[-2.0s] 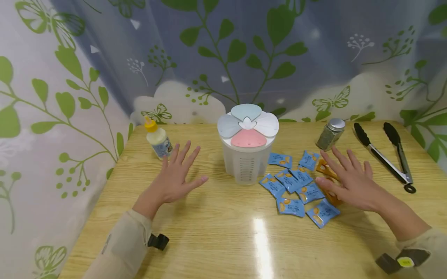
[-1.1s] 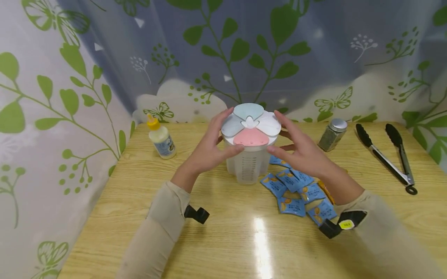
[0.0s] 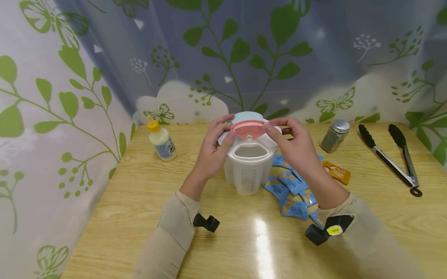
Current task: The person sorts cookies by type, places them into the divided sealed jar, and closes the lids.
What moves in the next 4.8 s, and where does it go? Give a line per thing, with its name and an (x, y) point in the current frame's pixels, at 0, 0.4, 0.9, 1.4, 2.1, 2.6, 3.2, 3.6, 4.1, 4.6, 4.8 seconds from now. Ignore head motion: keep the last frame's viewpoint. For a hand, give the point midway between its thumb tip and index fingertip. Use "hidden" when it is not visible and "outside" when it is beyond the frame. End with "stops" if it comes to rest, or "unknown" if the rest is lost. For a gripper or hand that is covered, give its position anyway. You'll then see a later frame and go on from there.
orange cookie packet: (337, 173) (337, 173) (337, 173) (337, 173) (334, 170) (341, 172) (329, 164) (306, 151) (275, 134) (245, 134) (245, 144)
right hand: (265, 127) (271, 130) (302, 151) (326, 164) (331, 169) (337, 166) (325, 159) (312, 151) (288, 135) (264, 136) (261, 142)

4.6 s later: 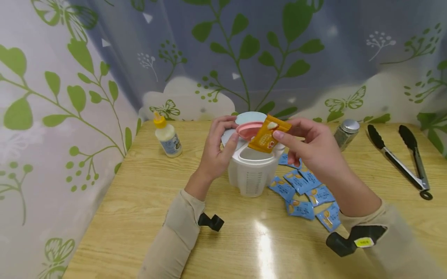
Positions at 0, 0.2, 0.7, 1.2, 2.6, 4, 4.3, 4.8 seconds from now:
orange cookie packet: (269, 134) (266, 144) hidden hidden hidden hidden hidden hidden
orange cookie packet: (344, 195) (344, 195) (344, 195) (344, 195) (344, 195) (347, 190) (342, 186) (330, 180)
right hand: (273, 135) (270, 141) (278, 144) (303, 153) (331, 182) (339, 176) (335, 173) (326, 166)

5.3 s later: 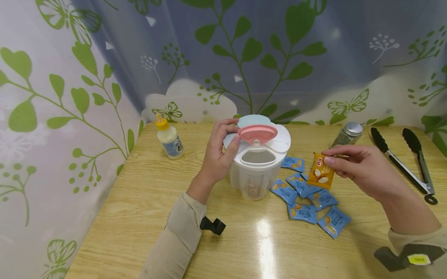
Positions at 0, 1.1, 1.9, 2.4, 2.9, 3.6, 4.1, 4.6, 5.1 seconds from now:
orange cookie packet: (322, 170) (272, 138) hidden hidden hidden hidden hidden hidden hidden
left hand: (239, 136) (239, 136) (237, 133) (243, 139) (244, 140) (237, 136) (239, 136) (240, 138) (244, 149)
right hand: (321, 158) (277, 126) (274, 132) (275, 134) (270, 139) (280, 135) (279, 153) (271, 148) (271, 148)

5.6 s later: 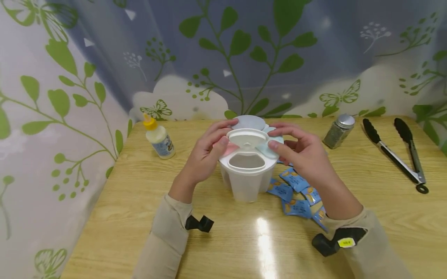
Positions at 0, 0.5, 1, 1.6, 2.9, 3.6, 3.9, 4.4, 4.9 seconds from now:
blue cookie packet: (315, 160) (315, 160) (315, 160) (315, 160) (317, 158) (318, 160) (316, 156) (318, 148) (319, 145)
right hand: (269, 141) (284, 137) (305, 143) (311, 151) (309, 153) (314, 150) (314, 146) (315, 139) (317, 135)

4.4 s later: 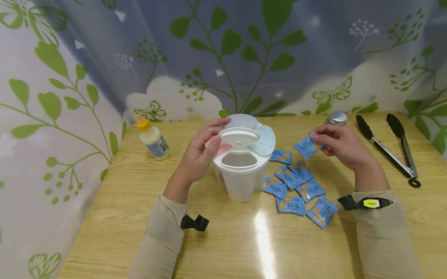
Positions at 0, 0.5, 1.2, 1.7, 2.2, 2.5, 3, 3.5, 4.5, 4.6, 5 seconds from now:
blue cookie packet: (309, 145) (307, 141) (294, 145) (264, 146) (253, 149) (248, 150) hidden hidden hidden hidden hidden
right hand: (308, 137) (309, 132) (299, 131) (275, 135) (264, 142) (262, 144) (266, 145) (284, 145) (290, 148) (291, 150) (296, 157)

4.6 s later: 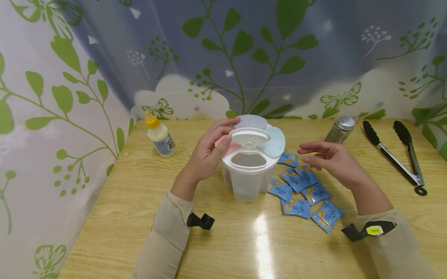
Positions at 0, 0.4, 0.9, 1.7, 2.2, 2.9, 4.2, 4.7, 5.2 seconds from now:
blue cookie packet: (308, 175) (308, 175) (307, 174) (311, 174) (311, 175) (307, 170) (277, 149) (255, 150) hidden
right hand: (298, 153) (303, 160) (301, 168) (303, 169) (306, 166) (307, 160) (286, 143) (263, 146) (263, 151)

